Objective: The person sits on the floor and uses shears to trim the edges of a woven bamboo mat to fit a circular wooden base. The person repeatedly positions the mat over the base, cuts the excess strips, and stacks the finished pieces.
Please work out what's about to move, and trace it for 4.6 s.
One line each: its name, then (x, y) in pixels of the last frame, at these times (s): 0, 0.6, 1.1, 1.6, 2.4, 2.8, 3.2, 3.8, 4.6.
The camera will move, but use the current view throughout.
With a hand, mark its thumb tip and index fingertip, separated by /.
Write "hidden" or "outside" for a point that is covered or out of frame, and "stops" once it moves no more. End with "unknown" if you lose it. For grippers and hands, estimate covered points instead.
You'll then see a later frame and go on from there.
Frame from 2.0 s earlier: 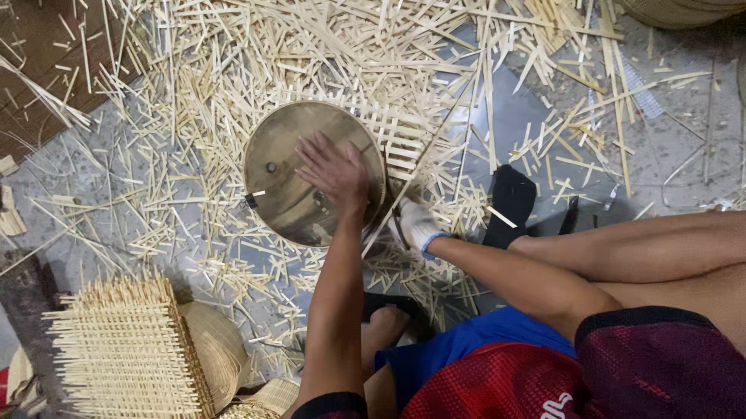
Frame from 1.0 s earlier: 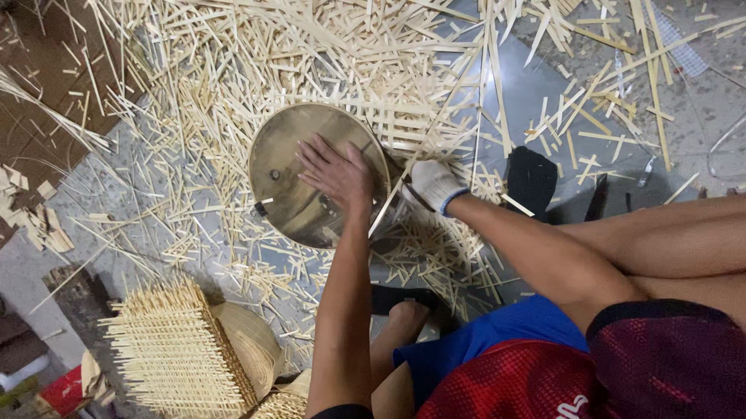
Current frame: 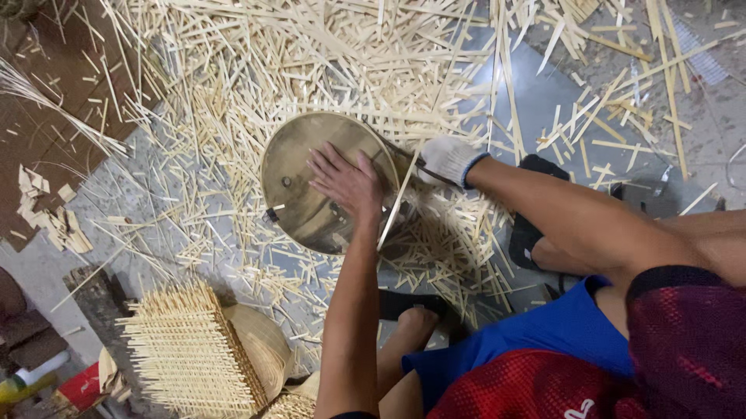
round wooden disc: (329, 183) (329, 179) (331, 178) (328, 176) (319, 168) (324, 174) (328, 182) (333, 183) (339, 180)
metal shears: (414, 161) (398, 143) (386, 127) (368, 110) (343, 68) (423, 140) (427, 183) (409, 162) (409, 143)
round woven bamboo mat: (390, 121) (364, 111) hidden hidden hidden hidden hidden hidden hidden
right hand: (425, 170)/(439, 166) (404, 152)/(418, 147) (396, 140)/(412, 129) (378, 122)/(389, 111) (343, 104)/(352, 90) (393, 162)/(395, 157) (416, 197)/(431, 182) (413, 182)/(426, 176) (414, 154)/(421, 151)

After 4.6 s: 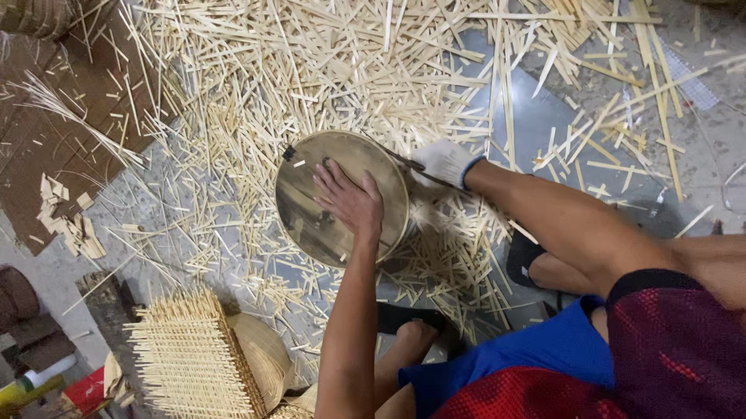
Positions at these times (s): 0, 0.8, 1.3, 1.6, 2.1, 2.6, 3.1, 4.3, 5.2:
round wooden disc: (342, 199) (346, 191) (348, 189) (346, 192) (356, 205) (356, 205) (373, 200) (290, 231) (263, 250)
metal shears: (410, 165) (393, 142) (384, 131) (386, 125) (422, 148) (443, 151) (460, 142) (485, 127) hidden
round woven bamboo mat: hidden hidden hidden hidden hidden hidden hidden (395, 182) outside
small black binder clip: (289, 152) (289, 152) (289, 152) (289, 152) (289, 152) (299, 175) (295, 212) hidden hidden
left hand: (366, 173)/(330, 161) (369, 174)/(333, 162) (372, 176)/(334, 164) (371, 179)/(333, 166) (328, 160)/(320, 159) (289, 163)/(300, 172) (327, 205)/(332, 205) (325, 238)/(332, 226) outside
right hand: (415, 176)/(422, 173) (407, 150)/(417, 144) (400, 133)/(405, 128) (397, 127)/(408, 123) (405, 181)/(424, 174) (429, 181)/(448, 177) (444, 171)/(460, 154) (461, 150)/(477, 135) (377, 175)/(385, 158)

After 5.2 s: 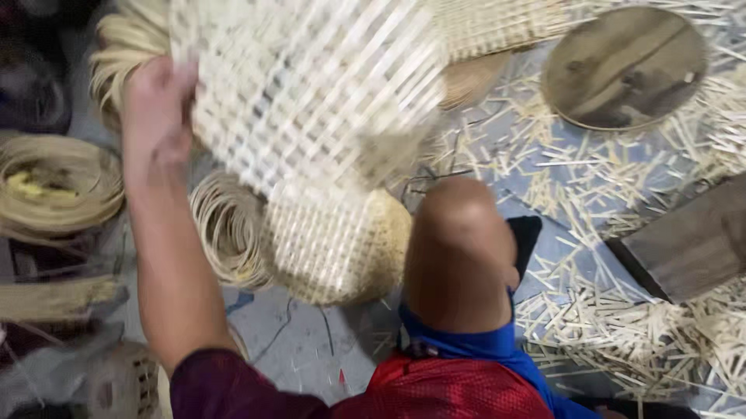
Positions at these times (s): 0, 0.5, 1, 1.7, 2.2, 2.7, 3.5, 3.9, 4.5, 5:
round wooden disc: (624, 68) (624, 68) (624, 68) (624, 68) (624, 68) (624, 68) (624, 68) (624, 68) (624, 68) (590, 62)
metal shears: hidden hidden outside outside outside outside (733, 284) (712, 293) outside outside
round woven bamboo mat: (309, 87) (317, 205) (293, 207) (293, 207) (293, 207) (293, 207) hidden hidden hidden hidden
square woven bamboo mat: (501, 23) (501, 23) (501, 23) outside outside outside outside outside (696, 218) (715, 218)
left hand: (197, 71)/(203, 69) (248, 205)/(254, 206) (256, 161)/(255, 153) (397, 56)/(399, 63) (386, 64)/(387, 69) (383, 7)/(377, 8) (593, 214)/(584, 206) (593, 228)/(577, 222) (559, 140)/(547, 136) (530, 89)/(534, 97)

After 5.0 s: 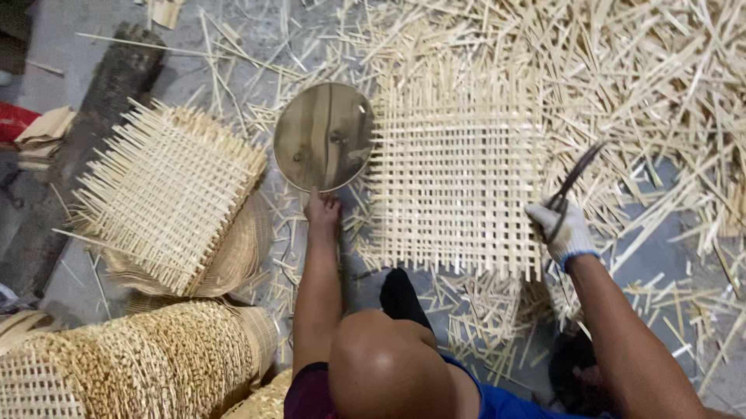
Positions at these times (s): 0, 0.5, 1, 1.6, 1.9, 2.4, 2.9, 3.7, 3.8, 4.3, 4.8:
round wooden disc: (324, 137) (326, 149) (394, 169) (447, 192) (451, 189) (456, 188) (457, 182) (451, 193) stops
metal shears: (562, 196) (571, 196) (533, 196) (538, 198) (555, 202) (550, 202) (549, 200) (557, 212) (551, 216) (579, 220) (555, 263)
square woven bamboo mat: (457, 175) (460, 175) (458, 192) (453, 190) (468, 187) (461, 185) (449, 179) (448, 188) stops
left hand: (312, 179)/(322, 179) (295, 198)/(304, 194) (335, 221)/(337, 214) (380, 224)/(382, 225) (383, 224)/(386, 224) (386, 226)/(389, 230) (389, 223)/(389, 230) (374, 205)/(374, 202) (371, 205)/(371, 202) (355, 194)/(348, 186) (474, 196)/(459, 170)
right hand: (528, 207)/(534, 217) (537, 208)/(546, 204) (510, 209)/(520, 208) (511, 209)/(518, 204) (521, 209)/(520, 212) (519, 208)/(524, 204) (519, 207)/(525, 203) (523, 220)/(528, 217) (518, 220)/(525, 216) (546, 221)/(542, 230) (529, 264)/(538, 267)

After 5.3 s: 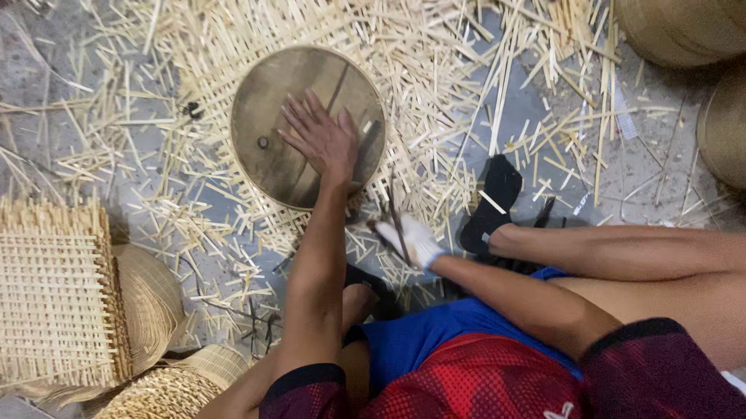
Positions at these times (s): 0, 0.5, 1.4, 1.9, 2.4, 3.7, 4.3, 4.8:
round wooden disc: (308, 128) (310, 128) (313, 128) (310, 126) (316, 129) (327, 131) stops
metal shears: (394, 215) (391, 209) (393, 198) (394, 178) (401, 157) (402, 132) (405, 115) (396, 98)
square woven bamboo mat: (291, 116) (296, 120) (300, 119) (299, 116) (302, 107) (322, 101) (323, 100) (316, 100)
left hand: (344, 111)/(306, 92) (343, 114)/(307, 94) (344, 114)/(310, 94) (344, 114)/(309, 93) (349, 114)/(313, 91) (356, 120)/(321, 98) (361, 121)/(327, 99) (360, 126)/(325, 104)
right hand: (377, 227)/(385, 235) (375, 217)/(380, 224) (376, 202)/(385, 219) (384, 193)/(389, 208) (382, 167)/(398, 192) (397, 147)/(416, 154) (402, 129)/(417, 134) (397, 111)/(416, 113)

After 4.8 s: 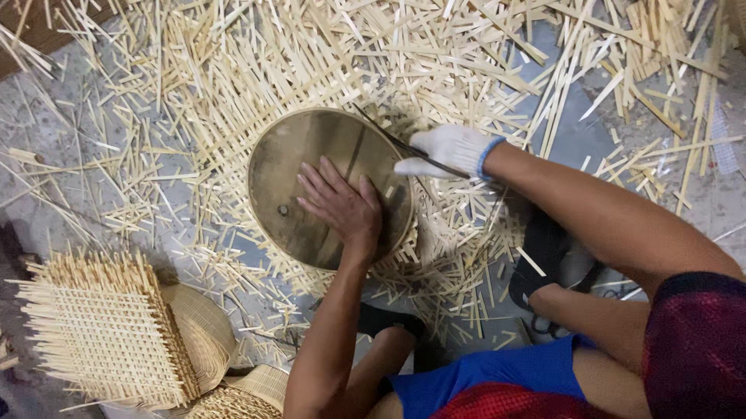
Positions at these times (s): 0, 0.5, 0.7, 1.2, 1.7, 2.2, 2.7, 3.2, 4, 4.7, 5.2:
round wooden disc: (330, 189) (330, 188) (335, 186) (337, 188) (339, 187) (345, 189) (357, 191) (360, 191) (367, 188) (369, 186) (359, 191)
metal shears: (404, 148) (398, 137) (404, 132) (380, 115) (406, 99) (374, 98) (371, 100) (355, 95) (337, 95) (359, 6) (534, 10)
square woven bamboo mat: (309, 169) (306, 169) (312, 165) (313, 168) (318, 171) (321, 176) (333, 181) (336, 184) (340, 194) (341, 198) (331, 204)
left hand: (365, 177)/(322, 159) (370, 183)/(326, 164) (376, 181)/(330, 162) (383, 184)/(336, 163) (385, 182)/(340, 164) (393, 184)/(347, 163) (406, 183)/(358, 161) (410, 185)/(362, 162) (419, 183)/(369, 159) (419, 181)/(373, 158) (380, 176)/(337, 162)
right hand: (403, 172)/(431, 159) (398, 158)/(430, 145) (396, 155)/(426, 138) (384, 142)/(416, 117) (399, 130)/(437, 101) (377, 120)/(405, 92) (378, 122)/(395, 91) (363, 114)/(388, 79) (343, 108)/(365, 80) (364, 10)/outside (521, 55)/(574, 34)

